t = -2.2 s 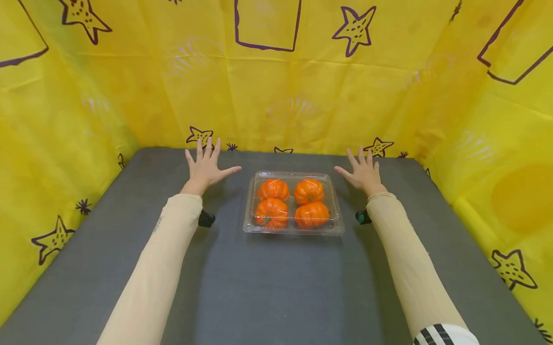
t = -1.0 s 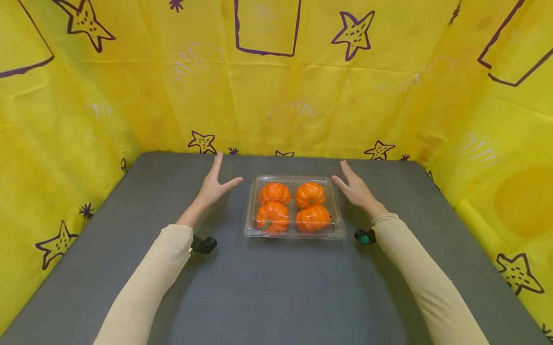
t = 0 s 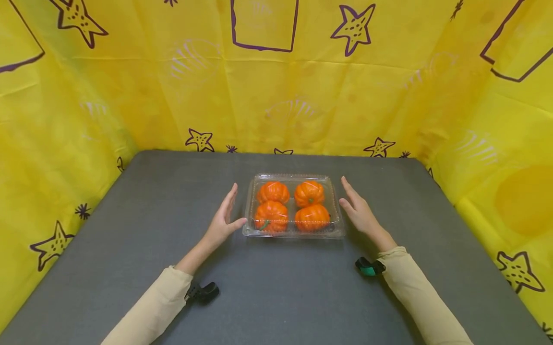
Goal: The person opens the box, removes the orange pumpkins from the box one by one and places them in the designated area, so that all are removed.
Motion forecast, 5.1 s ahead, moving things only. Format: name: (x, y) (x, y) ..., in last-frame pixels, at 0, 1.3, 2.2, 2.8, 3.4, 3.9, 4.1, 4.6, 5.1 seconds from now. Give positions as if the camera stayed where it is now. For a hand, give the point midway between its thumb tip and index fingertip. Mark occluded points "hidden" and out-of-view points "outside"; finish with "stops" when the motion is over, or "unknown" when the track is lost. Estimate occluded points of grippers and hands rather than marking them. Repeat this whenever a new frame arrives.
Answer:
left hand: (238, 203) (251, 218) stops

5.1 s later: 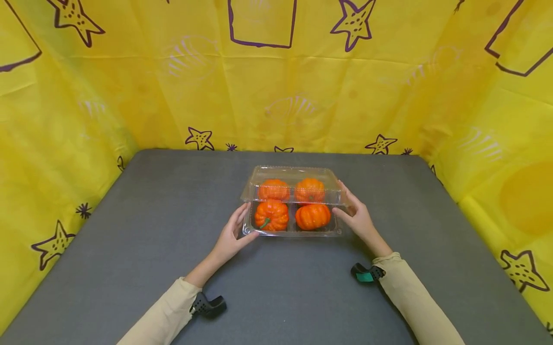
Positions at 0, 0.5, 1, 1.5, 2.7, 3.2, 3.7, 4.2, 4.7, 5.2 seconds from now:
right hand: (336, 197) (336, 182) (334, 172) (330, 166) (326, 172) (326, 174) (326, 172) (331, 165) (334, 175) (329, 196)

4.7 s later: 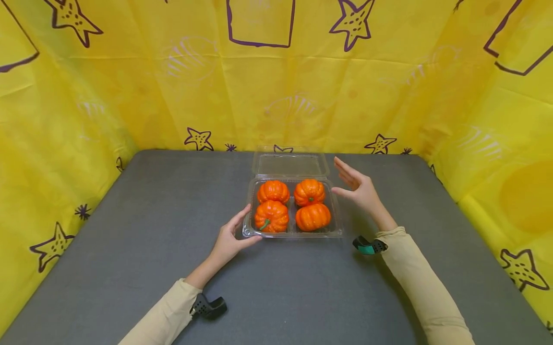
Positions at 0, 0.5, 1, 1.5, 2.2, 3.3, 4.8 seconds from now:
right hand: (333, 175) (329, 197) (327, 217) (320, 228) (316, 223) (316, 216) (323, 214)

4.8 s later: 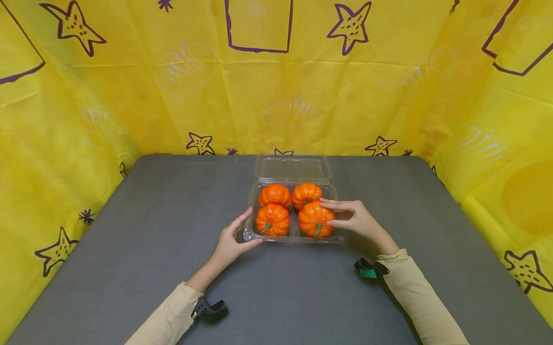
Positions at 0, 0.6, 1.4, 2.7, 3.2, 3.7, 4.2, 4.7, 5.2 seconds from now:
small orange pumpkin: (316, 219) (316, 219) (327, 205) (354, 190) (356, 193) stops
right hand: (322, 217) (322, 219) (337, 206) (363, 193) (364, 196) (364, 198) (364, 197) (366, 196) (377, 185)

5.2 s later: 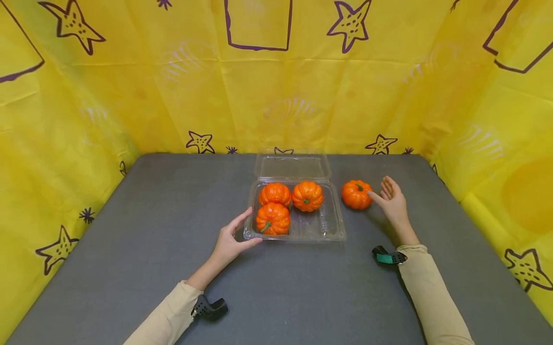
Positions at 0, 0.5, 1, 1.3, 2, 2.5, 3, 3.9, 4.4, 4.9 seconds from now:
right hand: (377, 183) (361, 180) (331, 178) (320, 180) (308, 195) (307, 200) (309, 199) (313, 198) (317, 194) (318, 195)

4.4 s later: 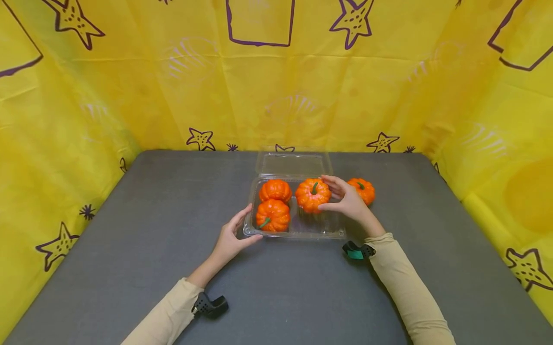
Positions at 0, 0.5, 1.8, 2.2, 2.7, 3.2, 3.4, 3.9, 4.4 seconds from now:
small orange pumpkin: (313, 196) (315, 197) (355, 182) (369, 179) (393, 181) (397, 189) (396, 192) stops
right hand: (317, 192) (319, 194) (363, 177) (379, 174) (403, 176) (407, 186) (406, 188) stops

